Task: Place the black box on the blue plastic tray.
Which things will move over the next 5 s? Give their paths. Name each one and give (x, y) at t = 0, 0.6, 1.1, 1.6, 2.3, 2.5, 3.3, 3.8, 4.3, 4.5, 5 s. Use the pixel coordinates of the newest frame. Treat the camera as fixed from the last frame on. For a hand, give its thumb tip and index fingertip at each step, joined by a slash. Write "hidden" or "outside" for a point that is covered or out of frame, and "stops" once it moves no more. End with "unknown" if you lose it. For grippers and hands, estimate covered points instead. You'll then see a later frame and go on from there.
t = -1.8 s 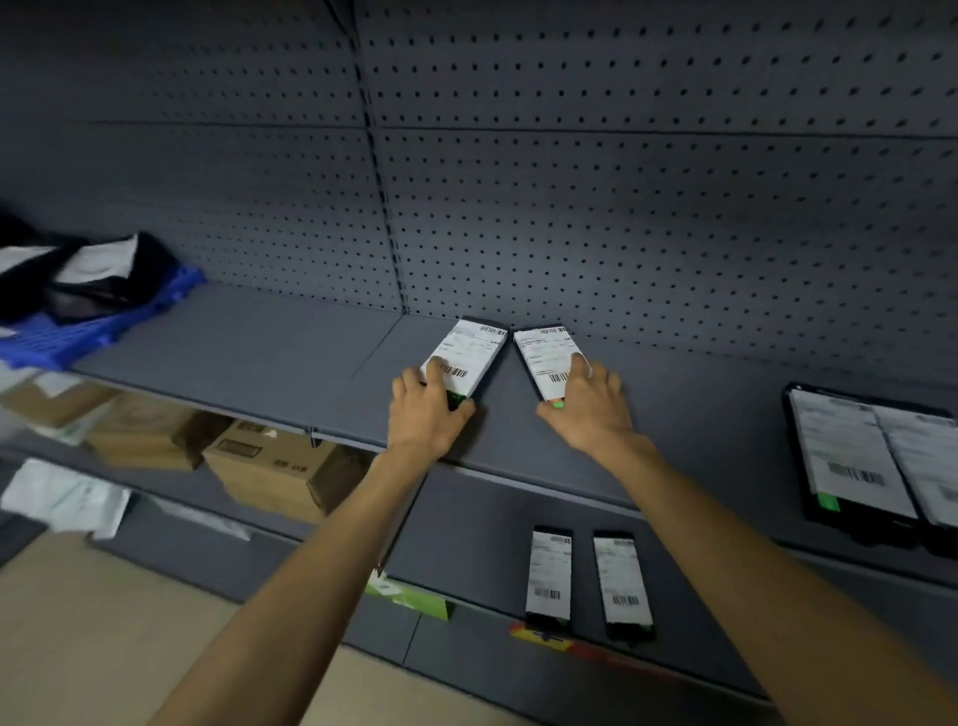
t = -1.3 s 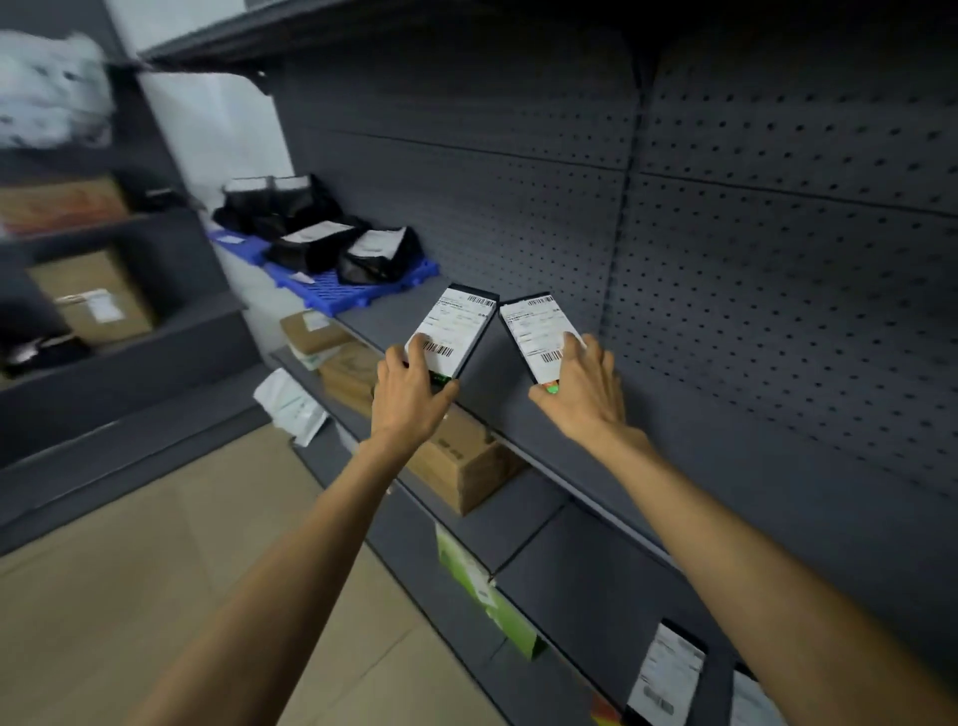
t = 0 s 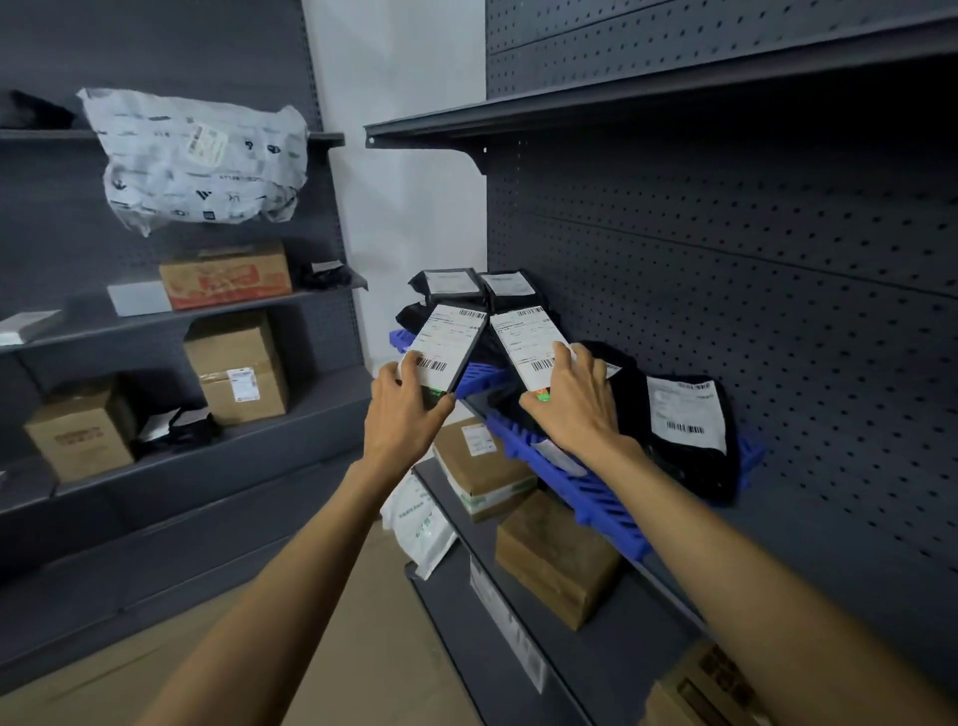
black box with white label: (443, 349) (563, 376) (901, 603) (898, 606) (898, 606) (898, 606) (898, 606) (898, 606) (891, 592) (835, 516) (606, 388)
black box with white label: (531, 347) (647, 400) outside outside outside outside outside outside outside outside (650, 407)
black plastic package with white label: (611, 383) (611, 383) (611, 383) (611, 383) (540, 312) (485, 269) (432, 270) stops
black plastic package with white label: (689, 431) (689, 431) (689, 431) (689, 431) (650, 337) (582, 288) (507, 287) (514, 292) stops
left hand: (452, 392)/(414, 354) (553, 420)/(528, 375) (905, 673)/(864, 573) (700, 454)/(677, 400) (552, 329)/(544, 304) (491, 282)/(486, 259) (507, 270)/(513, 249) (777, 499)/(795, 453) (896, 660)/(875, 558) (840, 565)/(819, 485) (604, 414)/(598, 377)
right hand: (525, 391)/(562, 341) (631, 444)/(692, 402) outside (747, 491)/(808, 471) (592, 349)/(642, 321) (526, 297)/(571, 274) (519, 287)/(552, 280) (875, 563)/(941, 562) outside (932, 634)/outside (648, 440)/(679, 418)

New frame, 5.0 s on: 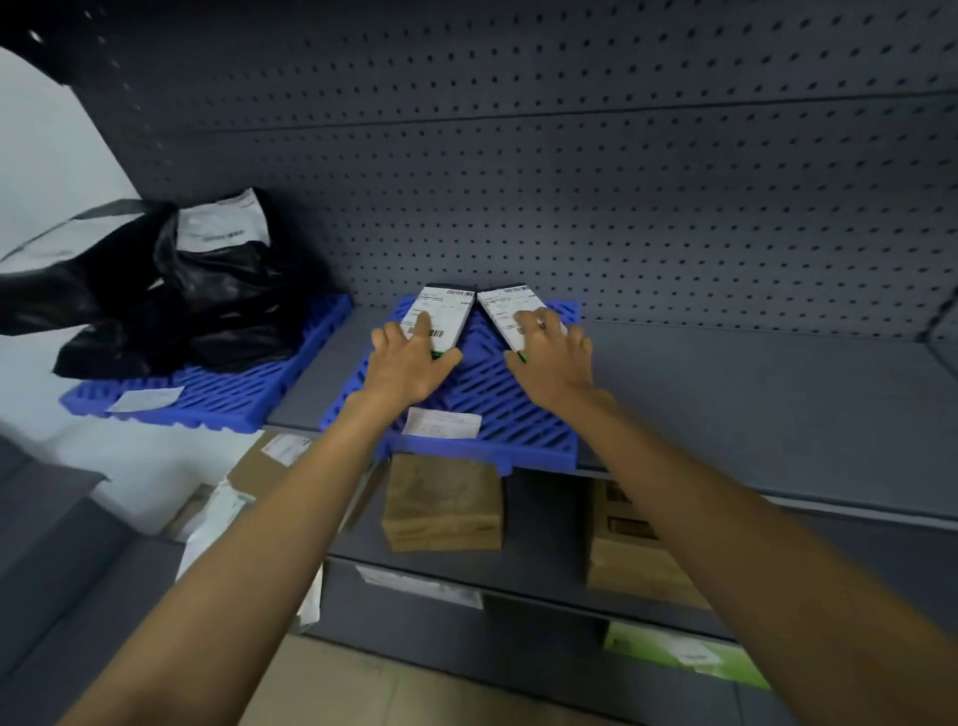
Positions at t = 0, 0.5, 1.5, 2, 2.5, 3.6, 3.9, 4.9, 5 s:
black box with white label: (436, 320) (426, 328) hidden hidden hidden (396, 352) stops
black box with white label: (513, 317) (486, 332) hidden hidden hidden (514, 353) stops
black box with white label: hidden hidden outside outside outside outside outside (473, 358) (450, 341)
black box with white label: hidden hidden outside outside outside outside outside (549, 315) (518, 309)
left hand: (455, 349)/(421, 313) (453, 354)/(432, 326) outside outside outside outside outside (537, 393)/(496, 370) (500, 365)/(462, 344)
right hand: (511, 351)/(522, 314) (500, 356)/(519, 336) outside unknown

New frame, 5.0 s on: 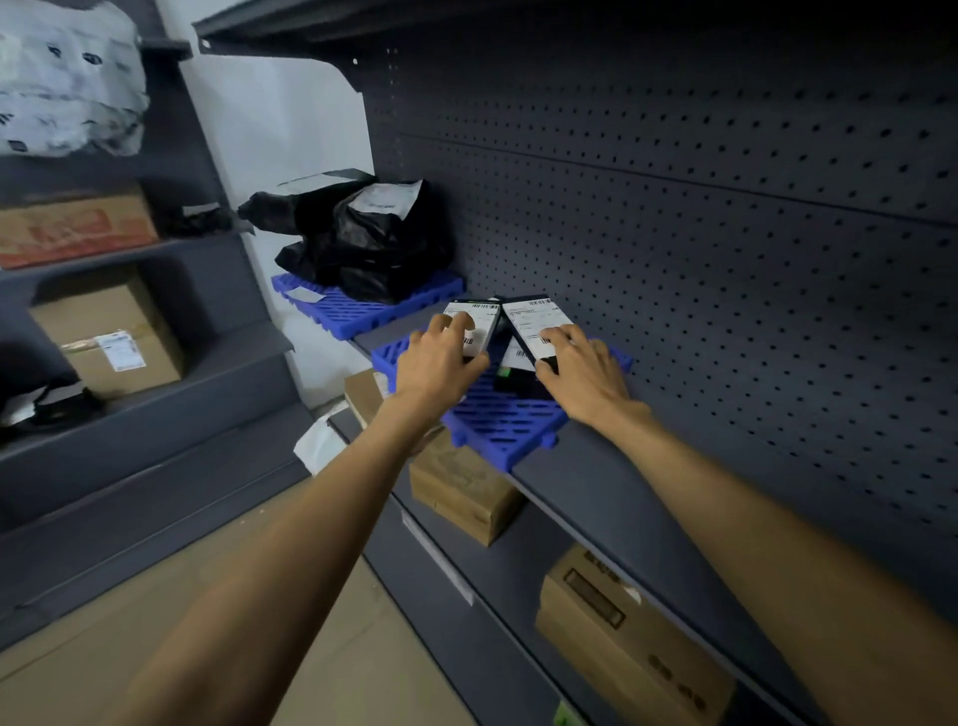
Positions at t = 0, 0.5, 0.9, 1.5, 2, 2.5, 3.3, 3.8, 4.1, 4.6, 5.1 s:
black box with white label: (470, 328) (481, 308) (486, 325) stops
black box with white label: (540, 328) (532, 310) (538, 326) stops
black box with white label: outside outside outside outside outside outside outside outside outside outside (369, 642)
left hand: (480, 355)/(466, 329) (519, 332)/(498, 322) (490, 369)/(495, 339) outside/(707, 707) unknown
right hand: (541, 360)/(546, 332) (532, 345)/(537, 316) (549, 388)/(562, 355) outside unknown

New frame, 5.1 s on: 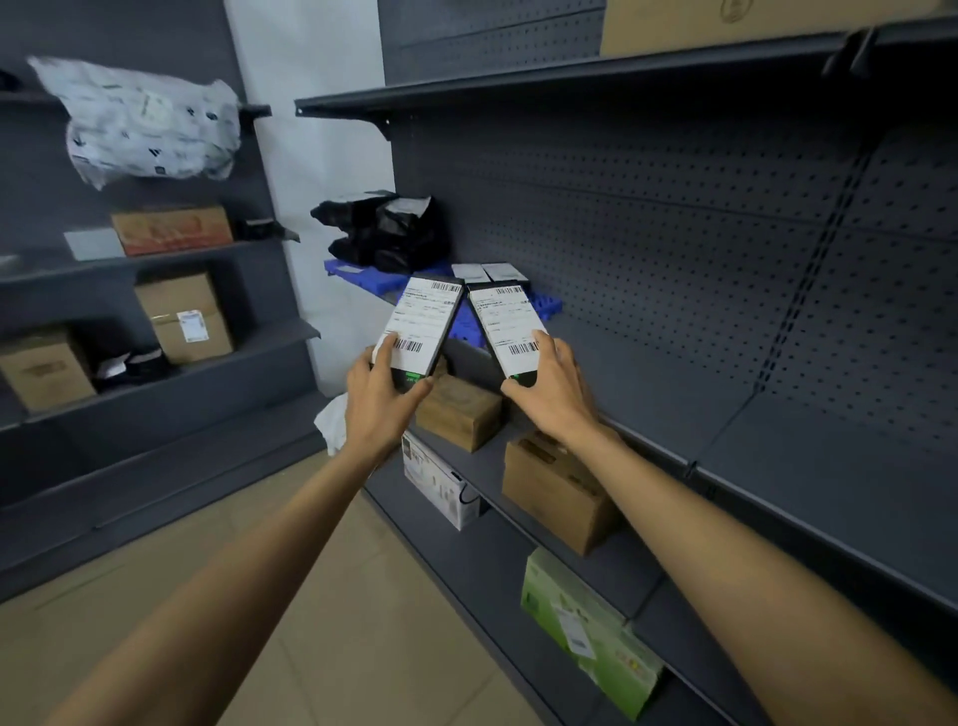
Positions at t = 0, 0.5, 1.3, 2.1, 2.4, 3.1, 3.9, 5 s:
black box with white label: (470, 274) (470, 274) (470, 274) (471, 284) (464, 283) (451, 280) (450, 280) (456, 275)
black box with white label: (419, 328) (438, 244) (464, 262) (469, 262) (467, 260) (467, 261) (467, 260) (474, 257)
black box with white label: (512, 329) (501, 242) (499, 259) stops
left hand: (430, 378)/(391, 332) (442, 271)/(421, 247) (477, 269)/(464, 262) (467, 290)/(468, 265) (455, 285)/(460, 262) (440, 284)/(452, 262) (435, 285)/(452, 257) (485, 270)/(497, 254)
right hand: (503, 381)/(537, 330) (494, 275)/(520, 247) (497, 277)/(514, 261) (485, 286)/(481, 260) (475, 283)/(475, 259) (459, 279)/(467, 260) (452, 287)/(464, 261) (525, 274)/(528, 262)

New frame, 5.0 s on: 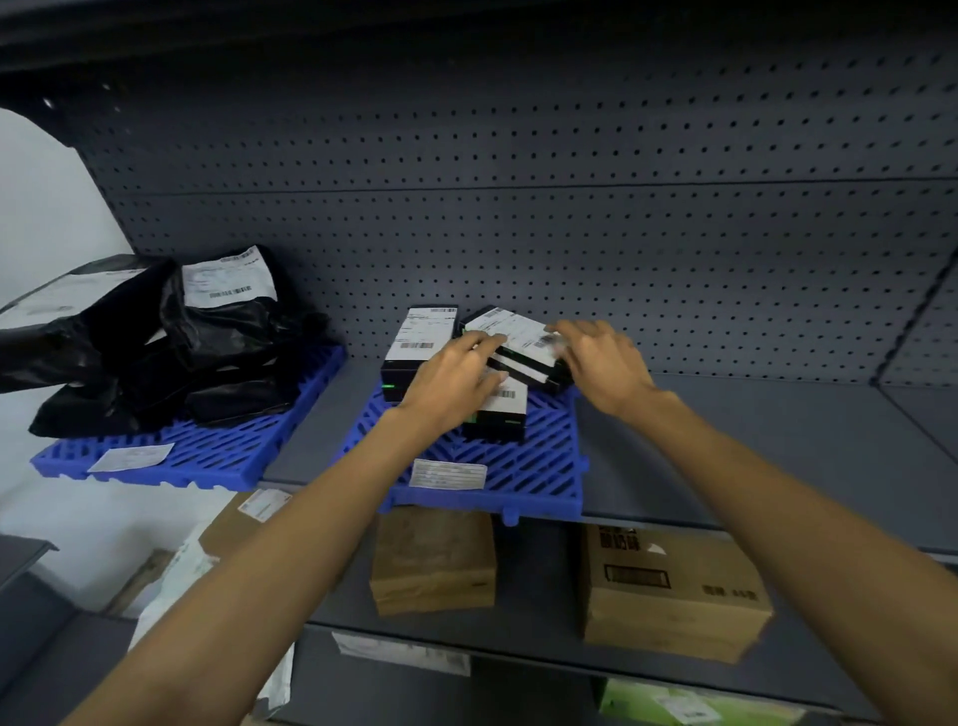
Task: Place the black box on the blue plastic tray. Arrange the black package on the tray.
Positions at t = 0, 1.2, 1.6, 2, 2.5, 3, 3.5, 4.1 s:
black box with white label: (398, 391) (398, 391) (398, 391) (398, 391) (432, 407) (446, 403) (455, 408) (436, 413)
black box with white label: (498, 407) (498, 407) (490, 426) (493, 429) (482, 408) (485, 408) (494, 411) (492, 414)
black box with white label: (401, 376) (401, 376) (401, 376) (401, 376) (431, 380) (446, 386) (455, 391) (435, 396)
black box with white label: (516, 370) (522, 390) (493, 407) (491, 410) (481, 391) (487, 389) (498, 393) (487, 396)
black box with white label: (421, 337) (421, 337) (421, 337) (421, 337) (418, 336) (444, 339) (454, 341) (451, 330)
black box with white label: (518, 338) (503, 345) (494, 355) (503, 350) (497, 340) (507, 340) (515, 341) (507, 337)
left hand: (502, 367)/(502, 328) (497, 397)/(511, 343) (461, 422)/(489, 366) (468, 426)/(488, 361) (443, 388)/(436, 330) (456, 404)/(454, 343) (468, 405)/(463, 343) (421, 376)/(416, 324)
right hand: (570, 349)/(555, 325) (540, 390)/(534, 340) (516, 416)/(521, 358) (508, 435)/(505, 363) (504, 412)/(494, 348) (516, 412)/(496, 344) (531, 413)/(509, 348) (478, 366)/(461, 334)

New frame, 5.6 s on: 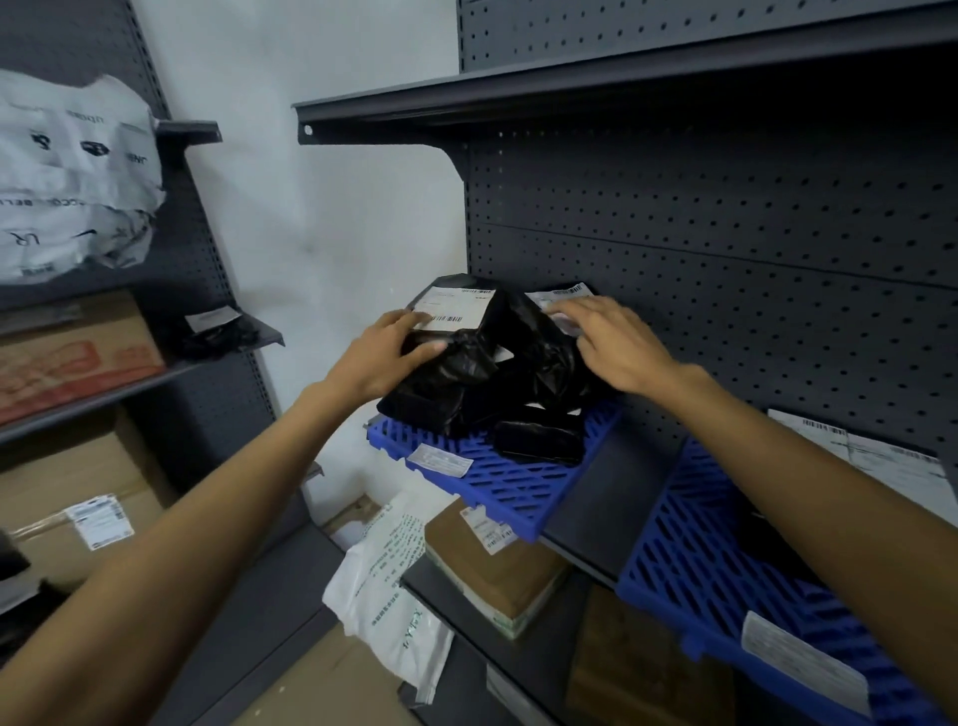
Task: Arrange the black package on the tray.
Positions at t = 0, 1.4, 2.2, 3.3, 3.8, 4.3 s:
black plastic package with white label: (454, 332) (455, 332) (390, 329) (411, 314) (411, 314) (397, 306)
left hand: (440, 344)/(426, 319) (453, 383)/(437, 313) (395, 376)/(392, 318) (431, 369)/(406, 300) (417, 378)/(410, 297) (491, 348)/(497, 296)
right hand: (590, 334)/(550, 304) (489, 379)/(459, 307) (438, 377)/(421, 309) (458, 360)/(450, 295) (448, 356)/(442, 292) (538, 318)/(552, 286)

